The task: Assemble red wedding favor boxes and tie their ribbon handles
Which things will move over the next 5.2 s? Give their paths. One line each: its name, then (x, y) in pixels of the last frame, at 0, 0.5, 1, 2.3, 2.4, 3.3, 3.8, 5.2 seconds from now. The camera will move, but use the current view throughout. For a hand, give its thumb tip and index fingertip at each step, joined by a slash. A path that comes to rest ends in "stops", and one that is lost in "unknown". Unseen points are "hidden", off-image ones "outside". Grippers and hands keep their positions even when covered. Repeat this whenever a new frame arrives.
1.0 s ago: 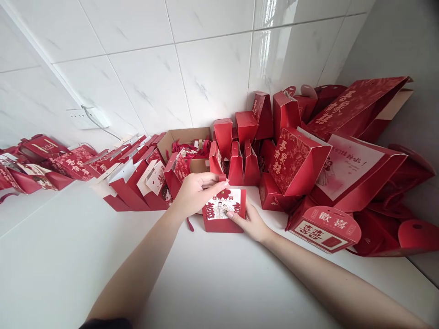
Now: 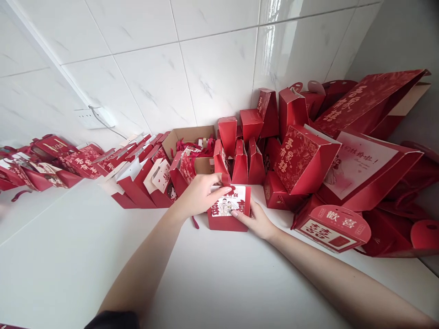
red favor box with white printed flap: (229, 207) (231, 198) (235, 194) (6, 213) (31, 225) (20, 223) stops
red favor box with cartoon couple: (117, 190) (117, 190) (117, 190) (117, 190) (117, 190) (111, 190) (90, 190) (220, 204)
left hand: (233, 187)/(234, 189) (228, 190)/(227, 185) (229, 207)/(226, 192) (40, 223)/(6, 237) (48, 232)/(5, 251) (111, 190)/(103, 192) (91, 195)/(86, 198) (210, 210)/(196, 189)
right hand: (233, 212)/(232, 196) (236, 204)/(237, 189) (245, 196)/(239, 189) (237, 203)/(237, 212) (237, 203)/(236, 211) (235, 203)/(235, 213) (234, 203)/(234, 212) (234, 213)/(233, 194)

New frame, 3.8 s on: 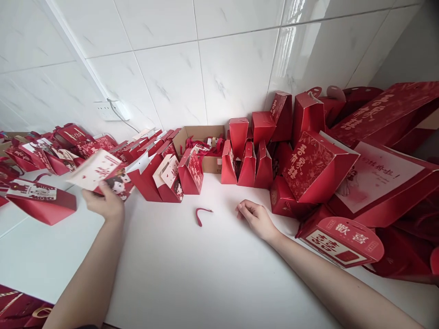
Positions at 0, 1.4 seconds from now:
red favor box with cartoon couple: (104, 178) (225, 204)
left hand: (104, 183)/(100, 185) (215, 208)/(202, 187)
right hand: (239, 204)/(238, 213) (239, 214)/(239, 195)

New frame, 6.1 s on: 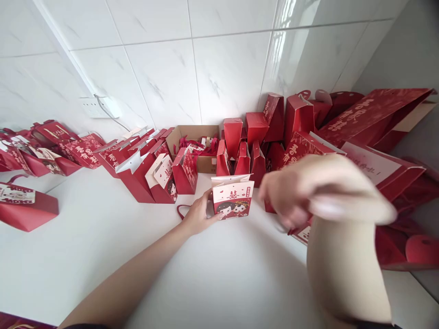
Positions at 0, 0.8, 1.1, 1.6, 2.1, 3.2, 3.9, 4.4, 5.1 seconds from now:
red favor box with cartoon couple: (233, 197) (231, 202) (232, 203) (229, 198) (238, 211) (223, 189) stops
gold handle strap: hidden hidden (198, 135) (192, 111) (223, 154) (231, 165) (216, 198) (218, 203) (216, 188)
left hand: (224, 213)/(219, 189) (217, 211)/(216, 194) (219, 211)/(216, 196) (217, 207)/(215, 193) (222, 222)/(221, 203) (204, 172)/(205, 165) (225, 176)/(224, 181) (216, 180)/(220, 180) (212, 176)/(216, 176)
right hand: (277, 187)/(272, 199) (206, 147)/(205, 143) (204, 141)/(201, 135) (204, 119)/(196, 112) (232, 155)/(222, 152) (246, 169)/(231, 167) (228, 175)/(224, 176) (221, 178)/(224, 174) (222, 173)/(219, 173)

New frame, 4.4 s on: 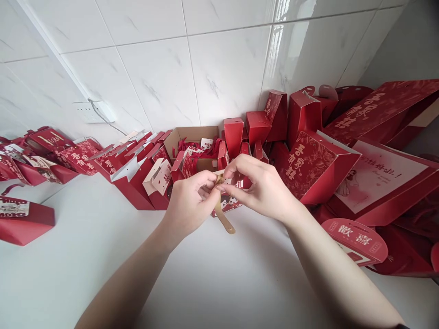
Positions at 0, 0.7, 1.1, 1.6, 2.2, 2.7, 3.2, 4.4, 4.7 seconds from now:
gold handle strap: (222, 214) (219, 198) (216, 182) (218, 181) (219, 188) (216, 176) (220, 176) (221, 201) (217, 183)
left hand: (219, 188)/(223, 188) (215, 184)/(219, 183) (212, 183)/(219, 183) (215, 184)/(219, 185) (214, 184)/(221, 177) (209, 181)/(216, 179) (219, 185)/(217, 188) (210, 182)/(213, 186) (214, 185)/(216, 191)
right hand: (225, 187)/(228, 182) (226, 181)/(223, 181) (220, 187)/(222, 181) (226, 182)/(226, 184) (229, 183)/(227, 182) (230, 182)/(223, 181) (231, 180)/(230, 181) (223, 184)/(222, 177) (226, 185)/(215, 182)

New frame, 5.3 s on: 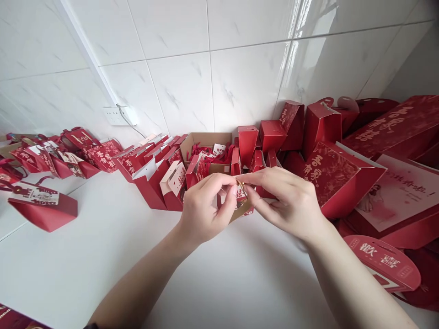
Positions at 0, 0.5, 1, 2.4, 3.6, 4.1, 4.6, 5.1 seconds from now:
gold handle strap: (241, 204) (237, 204) (230, 197) (230, 192) (238, 207) (240, 192) stops
left hand: (236, 191)/(241, 192) (243, 183)/(248, 182) (235, 179)/(236, 174) (232, 193)/(235, 203) (238, 212)/(233, 212) (237, 198)/(251, 199) (240, 199)/(242, 202) (240, 200)/(245, 199)
right hand: (251, 189)/(238, 185) (247, 188)/(239, 183) (249, 186)/(243, 184) (244, 198)/(238, 195) (249, 207)/(241, 209) (251, 194)/(245, 195) (255, 201)/(246, 202) (256, 199)/(246, 199)

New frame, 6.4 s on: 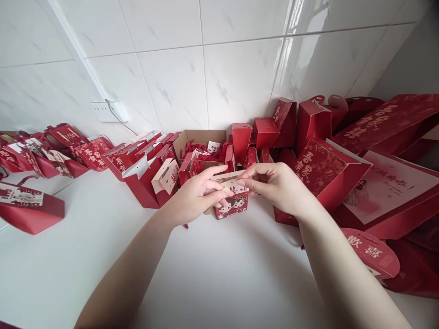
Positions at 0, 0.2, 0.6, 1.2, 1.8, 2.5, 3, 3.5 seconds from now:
red favor box with cartoon couple: (230, 196) (230, 196) (230, 196) (233, 202) (228, 203) (227, 207) (228, 227) (223, 248)
gold handle strap: (223, 190) (225, 199) (251, 172) (235, 180) (224, 171) (220, 176) (223, 192) (216, 208)
left hand: (228, 191)/(228, 169) (230, 203)/(233, 186) (225, 178)/(224, 167) (220, 188)/(227, 187) (222, 188)/(226, 188) (225, 190)/(221, 196) (227, 211)/(230, 211) (219, 235)/(223, 231)
right hand: (240, 182)/(240, 186) (234, 195)/(229, 200) (269, 170)/(268, 174) (239, 180)/(235, 185) (236, 172)/(236, 177) (227, 187)/(231, 194) (240, 193)/(234, 198) (226, 220)/(218, 217)

